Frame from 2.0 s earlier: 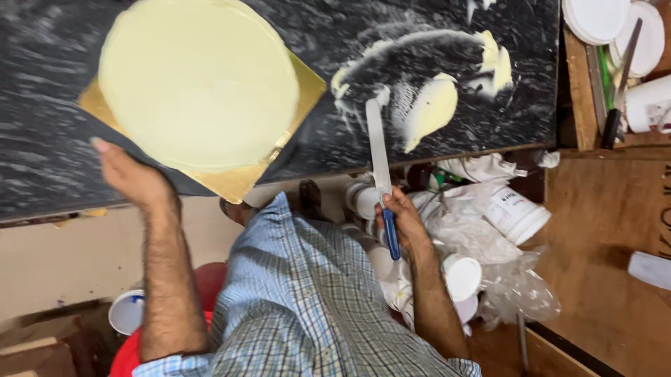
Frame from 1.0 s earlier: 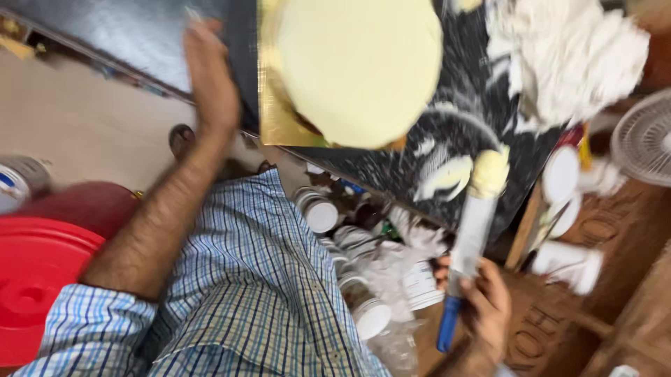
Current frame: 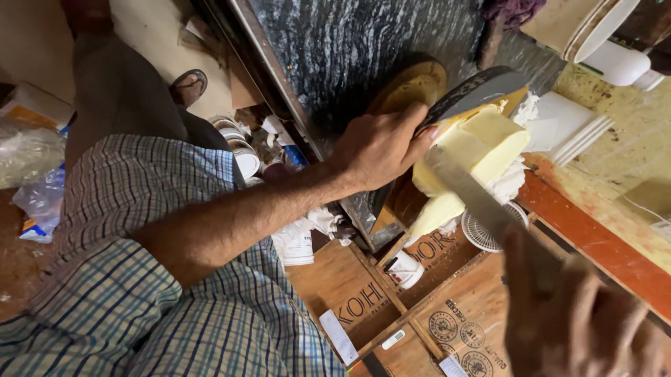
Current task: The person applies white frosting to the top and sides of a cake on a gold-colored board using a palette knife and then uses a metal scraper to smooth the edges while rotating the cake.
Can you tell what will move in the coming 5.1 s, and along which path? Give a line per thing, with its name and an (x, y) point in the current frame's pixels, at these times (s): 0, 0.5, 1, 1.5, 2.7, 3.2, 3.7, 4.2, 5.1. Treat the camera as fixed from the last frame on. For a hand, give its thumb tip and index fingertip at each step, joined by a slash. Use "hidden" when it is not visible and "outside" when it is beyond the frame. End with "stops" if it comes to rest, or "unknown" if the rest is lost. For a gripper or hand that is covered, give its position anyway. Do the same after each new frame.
frosted cake on gold board: (467, 162) (467, 174) (456, 167) (418, 47) (435, 64) (438, 35) (415, 18) (446, 74) (468, 124)
blue-handled palette knife: (508, 225) (479, 276) (454, 284) (381, 184) (389, 195) (358, 193) (393, 200) (431, 243) (526, 167)
dark round cake turntable: (432, 131) (434, 131) (429, 139) (460, 141) (485, 158) (485, 158) (485, 158) (446, 96) (441, 100)
left hand: (433, 134)/(418, 128) (469, 104)/(452, 104) (437, 87)/(428, 75) (398, 53)/(385, 22) (424, 71)/(397, 53) (401, 78)/(394, 31) (382, 30)/(375, 3) outside (399, 147)/(394, 141)
right hand: (558, 269)/(529, 227) (498, 302)/(493, 265) (428, 301)/(448, 283) (372, 195)/(387, 190) (370, 199)/(390, 191) (357, 209)/(353, 193) (383, 215)/(392, 205) (422, 265)/(422, 247) (571, 223)/(539, 170)

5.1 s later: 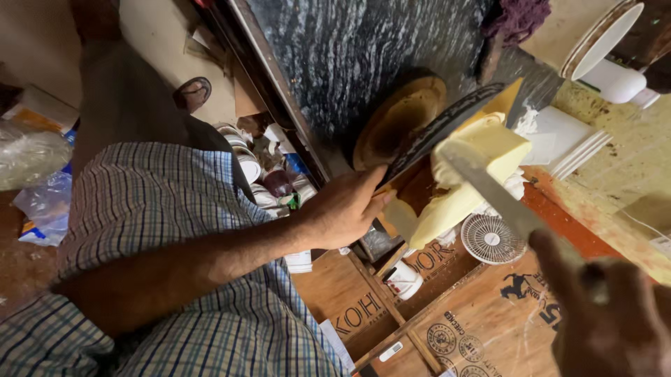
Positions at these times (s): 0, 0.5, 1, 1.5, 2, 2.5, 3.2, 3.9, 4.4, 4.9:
frosted cake on gold board: (461, 173) (461, 162) (449, 166) (470, 136) (527, 92) (504, 90) (474, 88) (505, 123) (487, 74) (495, 77)
blue-handled palette knife: (529, 225) (519, 224) (536, 203) (457, 281) (388, 215) (439, 230) (417, 224) (442, 207) (437, 207) (424, 218)
dark round cake turntable: (430, 136) (427, 130) (421, 133) (409, 104) (503, 117) (502, 136) (501, 164) (541, 191) (524, 161) (508, 148)
left hand: (387, 198)/(382, 189) (384, 185)/(381, 156) (400, 166)/(396, 135) (475, 39)/(437, 49) (421, 114)/(407, 87) unknown
right hand: (585, 291)/(544, 231) (556, 278)/(530, 220) (553, 271)/(541, 214) (504, 311)/(519, 273) (351, 240)/(378, 225) (438, 242)/(451, 217) (413, 236)/(427, 211) (399, 234)/(425, 218) (416, 230)/(436, 208) (408, 243)/(423, 212)

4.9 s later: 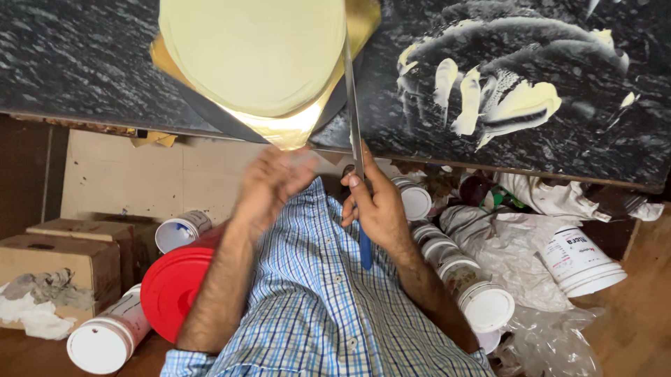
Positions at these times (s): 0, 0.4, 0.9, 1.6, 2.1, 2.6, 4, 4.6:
frosted cake on gold board: (255, 34) (261, 43) (250, 25) (213, 34) (230, 9) (243, 23) (235, 0) (238, 15)
blue-handled palette knife: (356, 147) (358, 155) (438, 144) (435, 146) (594, 149) (418, 127) (525, 125) (444, 124)
dark round cake turntable: (260, 58) (267, 60) (277, 49) (253, 51) (273, 35) stops
left hand: (277, 162)/(277, 140) (249, 167)/(224, 125) (244, 167)/(239, 130) (142, 96)/(158, 90) (173, 93)/(181, 83) (181, 96)/(191, 91) (177, 86)/(192, 96) (181, 93)/(194, 102)
right hand: (353, 179)/(361, 142) (353, 185)/(361, 148) (430, 187)/(438, 161) (436, 177)/(456, 161) (562, 162)/(565, 156) (429, 164)/(440, 138) (502, 152)/(523, 138) (444, 175)/(458, 154)

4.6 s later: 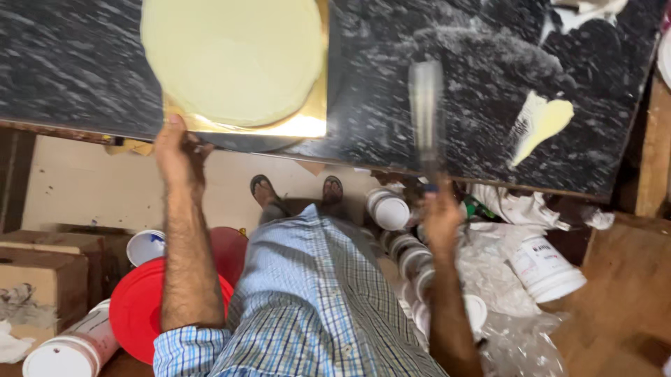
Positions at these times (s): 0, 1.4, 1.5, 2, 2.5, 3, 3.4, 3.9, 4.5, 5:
frosted cake on gold board: (235, 44) (290, 55) (289, 55) (286, 65) (293, 62) (275, 57) (275, 59) (275, 61) (294, 54) (293, 58)
blue-handled palette knife: (428, 147) (430, 112) (431, 106) (418, 93) (426, 89) (440, 71) (387, 95) (311, 127) (336, 123) (372, 132)
dark round cake turntable: (252, 63) (252, 63) (252, 63) (252, 63) (252, 63) (254, 82) (249, 86) (248, 87) (269, 80) (264, 83)
left hand: (176, 116)/(189, 125) (237, 143)/(243, 124) (236, 143)/(241, 124) (236, 144)/(238, 126) (236, 139)/(227, 115) (177, 115)/(197, 107) (195, 123)/(215, 110) (204, 128)/(224, 117) (291, 193)/(296, 159) (174, 117)/(193, 100)
right hand: (429, 194)/(441, 174) (389, 149)/(396, 145) (384, 146)/(396, 140) (366, 135)/(390, 115) (372, 139)/(397, 118) (426, 141)/(450, 92) (389, 138)/(394, 106) (338, 171)/(331, 138) (353, 167)/(348, 134) (374, 171)/(372, 140)

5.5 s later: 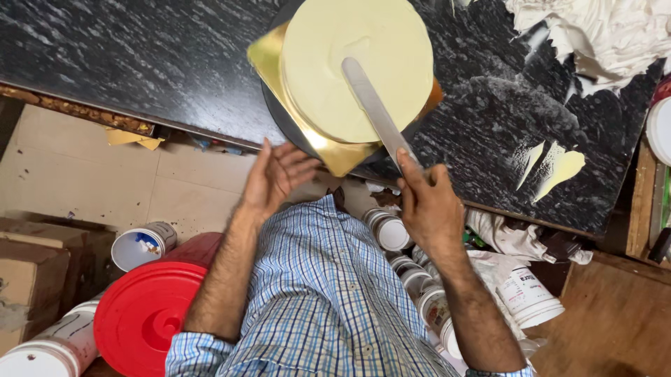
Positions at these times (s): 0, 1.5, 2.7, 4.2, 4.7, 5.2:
frosted cake on gold board: (356, 67) (349, 68) (354, 65) (335, 63) (335, 67) (337, 72)
blue-handled palette knife: (395, 145) (431, 128) (395, 133) (432, 109) (440, 111) (412, 110)
dark round cake turntable: (344, 84) (337, 84) (341, 82) (325, 79) (322, 83) (323, 86)
left hand: (263, 138)/(301, 143) (241, 62)/(267, 72) (308, 159)/(293, 122) (252, 108)/(272, 107) (244, 96)/(264, 98) (244, 97)/(263, 97)
right hand: (403, 181)/(404, 150) (431, 165)/(438, 138) (401, 175)/(403, 143) (432, 152)/(440, 125) (441, 152)/(449, 125) (418, 149)/(421, 122)

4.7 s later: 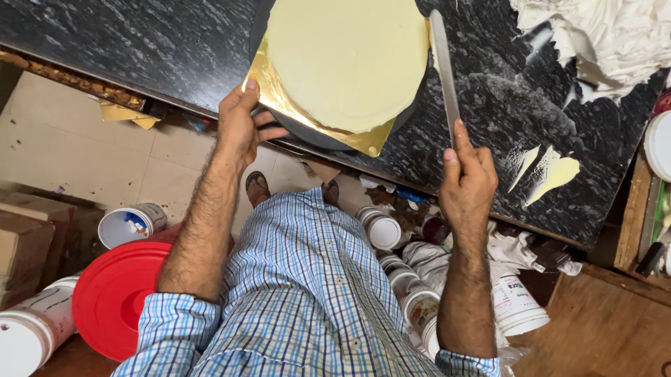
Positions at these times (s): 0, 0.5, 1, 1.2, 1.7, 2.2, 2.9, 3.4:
frosted cake on gold board: (347, 57) (348, 62) (347, 62) (345, 63) (353, 50) (352, 55) (97, 80) (131, 26)
blue-handled palette knife: (452, 110) (423, 107) (342, 151) (423, 119) (375, 139) (476, 129) (446, 101) (402, 78)
left hand: (252, 79)/(272, 83) (251, 80)/(270, 82) (249, 78)/(269, 80) (248, 79)/(269, 82) (265, 96)/(281, 94) (277, 119)/(282, 123) (59, 149)/(71, 124) (64, 80)/(82, 88)
right hand: (449, 152)/(459, 125) (425, 148)/(431, 120) (370, 186)/(362, 155) (426, 165)/(430, 137) (385, 190)/(390, 157) (458, 174)/(475, 147) (423, 123)/(425, 109) (394, 79)/(396, 75)

